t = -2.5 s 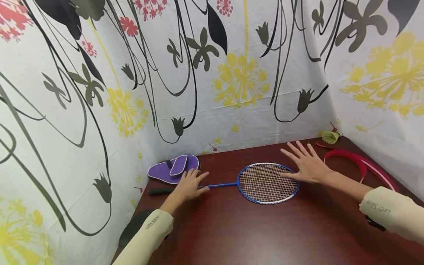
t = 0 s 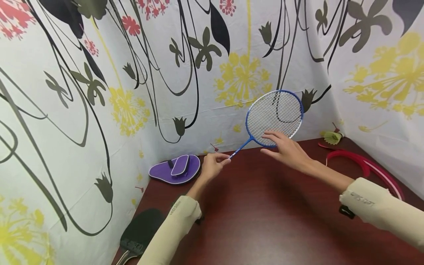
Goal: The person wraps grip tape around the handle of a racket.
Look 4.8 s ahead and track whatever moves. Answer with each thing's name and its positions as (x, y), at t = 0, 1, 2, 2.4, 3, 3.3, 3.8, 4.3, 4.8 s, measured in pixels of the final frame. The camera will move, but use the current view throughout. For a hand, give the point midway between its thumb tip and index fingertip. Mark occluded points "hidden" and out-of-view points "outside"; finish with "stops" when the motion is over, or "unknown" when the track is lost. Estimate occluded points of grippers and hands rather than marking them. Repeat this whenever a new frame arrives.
blue and white badminton racket: (243, 146) (259, 127) (240, 112) (232, 107) stops
left hand: (234, 159) (253, 147) (250, 163) stops
right hand: (266, 144) (256, 142) (244, 123) (238, 118) (249, 121) (271, 126) (293, 134) (309, 147) (296, 157)

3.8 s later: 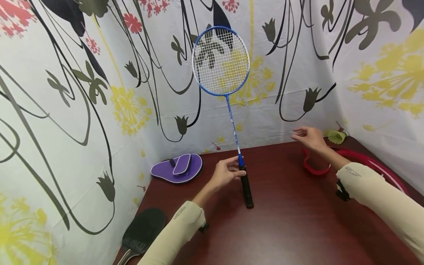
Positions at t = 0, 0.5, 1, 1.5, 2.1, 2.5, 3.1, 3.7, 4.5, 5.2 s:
blue and white badminton racket: (230, 109) (231, 108) (232, 107) (234, 106) (237, 105) (238, 104) (236, 105) (236, 106) (239, 103) (240, 105)
red grip tape: (360, 157) (359, 157) (359, 157) (360, 157) (348, 166) (343, 172) (341, 174) stops
right hand: (296, 134) (312, 147) (298, 157) (278, 163) (267, 154) (260, 157) (254, 162) (254, 160) (253, 160) (255, 163)

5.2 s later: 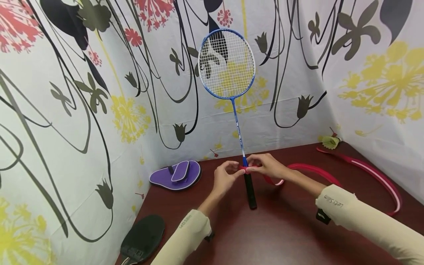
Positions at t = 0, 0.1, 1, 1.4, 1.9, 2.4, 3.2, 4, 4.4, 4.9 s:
blue and white badminton racket: (235, 112) (235, 112) (237, 113) (233, 115) (230, 114) (226, 117) (221, 118) (219, 121) (211, 119) (219, 122)
red grip tape: (331, 177) (331, 177) (333, 178) (332, 178) (331, 179) (332, 182) (332, 184) (335, 187) stops
left hand: (246, 167) (247, 168) (252, 173) (251, 175) (248, 174) (249, 174) (246, 175) (244, 168) stops
right hand: (250, 168) (250, 168) (250, 170) (251, 171) (249, 172) (247, 173) (246, 172) (245, 175) (245, 177) (248, 178)

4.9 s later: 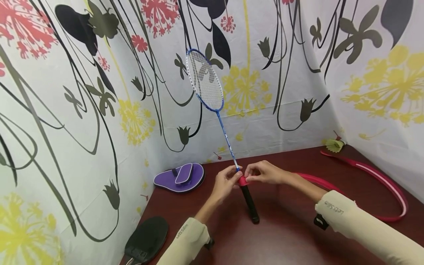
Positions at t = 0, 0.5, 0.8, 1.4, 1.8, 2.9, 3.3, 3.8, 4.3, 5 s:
blue and white badminton racket: (222, 124) (215, 128) (216, 129) (212, 133) (214, 129) (209, 130) (207, 132) stops
red grip tape: (337, 191) (335, 189) (339, 190) (342, 196) (344, 200) (350, 206) (350, 207) (351, 207) (350, 209) (354, 210)
left hand: (246, 171) (245, 169) (244, 169) (243, 169) (243, 167) (237, 165) (234, 164) (233, 165) (239, 166) (237, 165)
right hand: (250, 180) (250, 179) (251, 179) (246, 184) (245, 183) (244, 182) (242, 182) (240, 187) (241, 187) (246, 187)

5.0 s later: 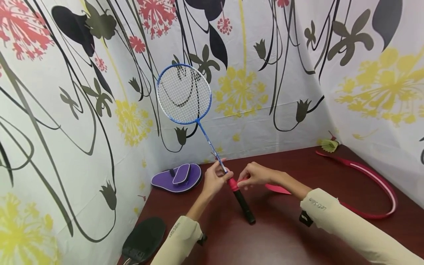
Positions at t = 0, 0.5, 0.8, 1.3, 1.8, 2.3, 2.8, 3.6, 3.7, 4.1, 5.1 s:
red grip tape: (348, 208) (349, 212) (347, 208) (345, 208) (343, 207) (341, 208) (339, 206) (336, 204) stops
left hand: (234, 165) (232, 165) (230, 165) (230, 165) (231, 168) (231, 168) (228, 168) (229, 173) (229, 174) stops
right hand: (243, 187) (244, 187) (241, 187) (238, 189) (238, 188) (238, 188) (237, 186) (235, 190) stops

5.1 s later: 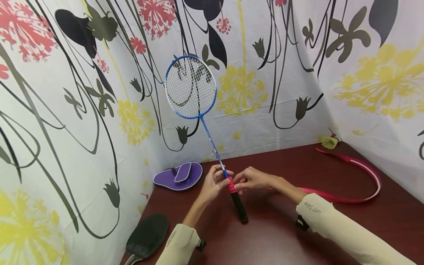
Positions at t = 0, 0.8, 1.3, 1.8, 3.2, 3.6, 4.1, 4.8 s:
blue and white badminton racket: (206, 129) (205, 130) (200, 133) (198, 134) (196, 137) (193, 141) (198, 135) (199, 136)

